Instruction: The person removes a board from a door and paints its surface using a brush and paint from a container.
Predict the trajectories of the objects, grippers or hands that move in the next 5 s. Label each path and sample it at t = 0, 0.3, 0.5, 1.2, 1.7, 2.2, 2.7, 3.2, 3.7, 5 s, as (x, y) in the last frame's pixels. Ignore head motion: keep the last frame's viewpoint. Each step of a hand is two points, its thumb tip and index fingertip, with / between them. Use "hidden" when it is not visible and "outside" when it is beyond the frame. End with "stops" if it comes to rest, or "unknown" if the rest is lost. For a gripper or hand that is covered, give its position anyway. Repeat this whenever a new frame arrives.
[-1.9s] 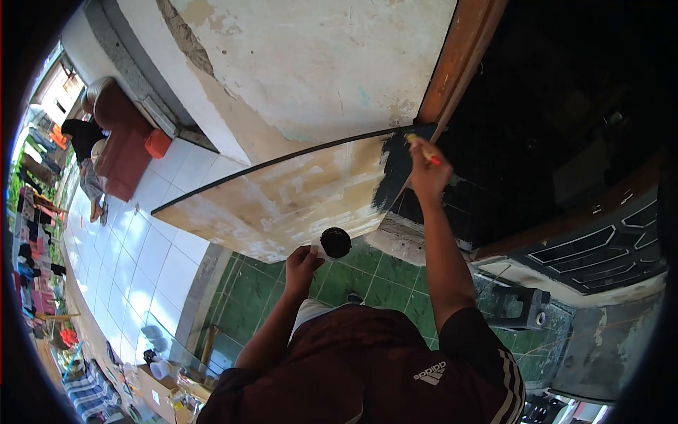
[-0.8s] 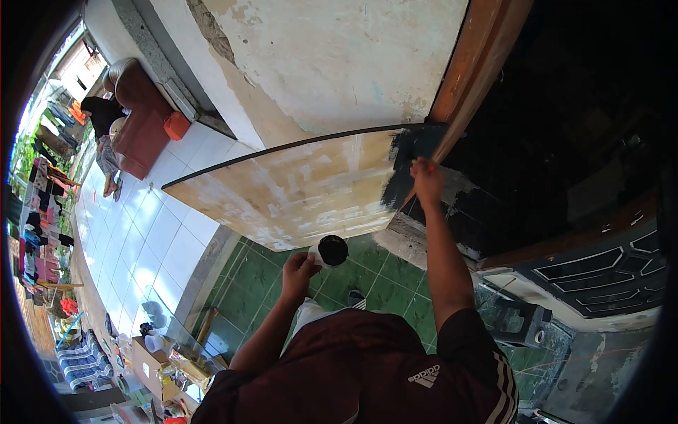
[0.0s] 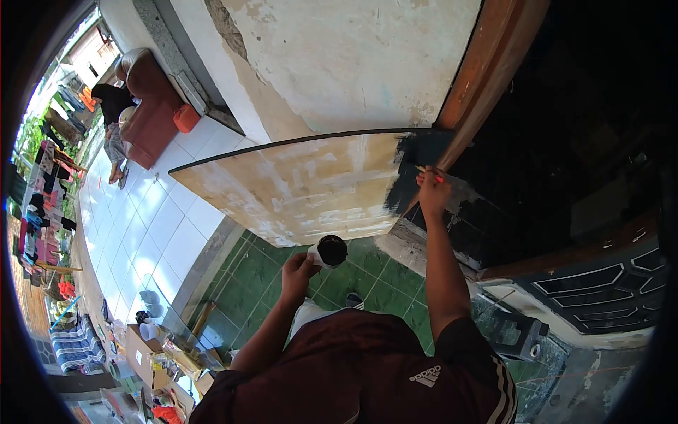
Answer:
paintbrush with yellow and red handle: (426, 172) (443, 159) (429, 161) (452, 161) (452, 159) (422, 161) (372, 171) (410, 193) (407, 179) (397, 176)
right hand: (430, 169)/(426, 166) (444, 160)/(440, 155) (430, 159)/(428, 159) (451, 157)/(448, 156) (451, 160)/(453, 153) (424, 169)/(421, 163) (373, 185)/(369, 176) (412, 191)/(411, 188) (403, 181)/(407, 176) (393, 173)/(394, 172)

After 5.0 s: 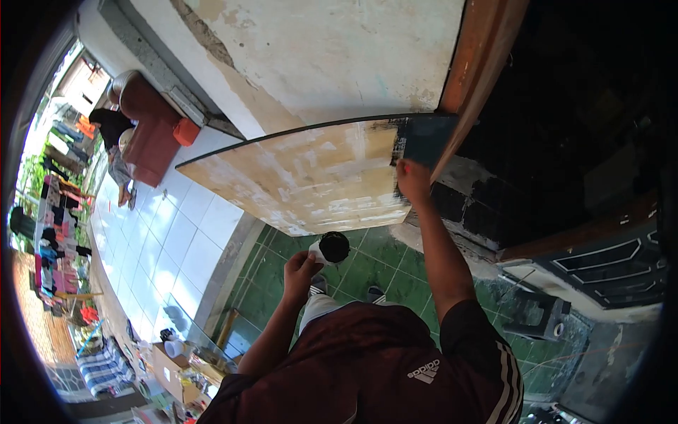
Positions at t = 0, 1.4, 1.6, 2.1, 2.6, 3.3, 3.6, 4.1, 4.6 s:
paintbrush with yellow and red handle: (403, 165) (398, 192) (429, 178) (424, 150) (366, 157) (386, 156) (487, 189) (354, 209) (357, 211)
small plastic cup of black paint: (333, 248) (291, 235) (288, 231) (294, 225) (315, 219) (316, 211) (319, 210) (345, 203) (351, 207)
left hand: (313, 254)/(317, 253) (270, 233)/(275, 235) (266, 230)/(273, 231) (271, 224)/(278, 225) (291, 221)/(297, 221) (294, 212)/(299, 213) (296, 210)/(302, 212) (322, 204)/(329, 204) (330, 207)/(337, 208)
right hand: (398, 163)/(399, 161) (396, 192)/(403, 190) (429, 178)/(431, 170) (430, 151)/(425, 146) (376, 164)/(371, 158) (391, 158)/(387, 148) (492, 186)/(490, 181) (353, 210)/(358, 209) (355, 211)/(360, 212)

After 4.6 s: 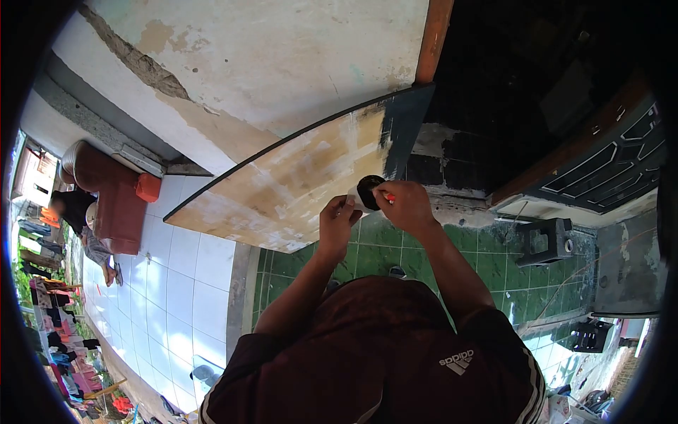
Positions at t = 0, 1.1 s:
paintbrush with yellow and red handle: (380, 193) (401, 165)
small plastic cup of black paint: (370, 193) (352, 220)
left hand: (350, 200)/(355, 199) (337, 233)/(341, 232)
right hand: (378, 193)/(382, 194) (400, 167)/(399, 163)

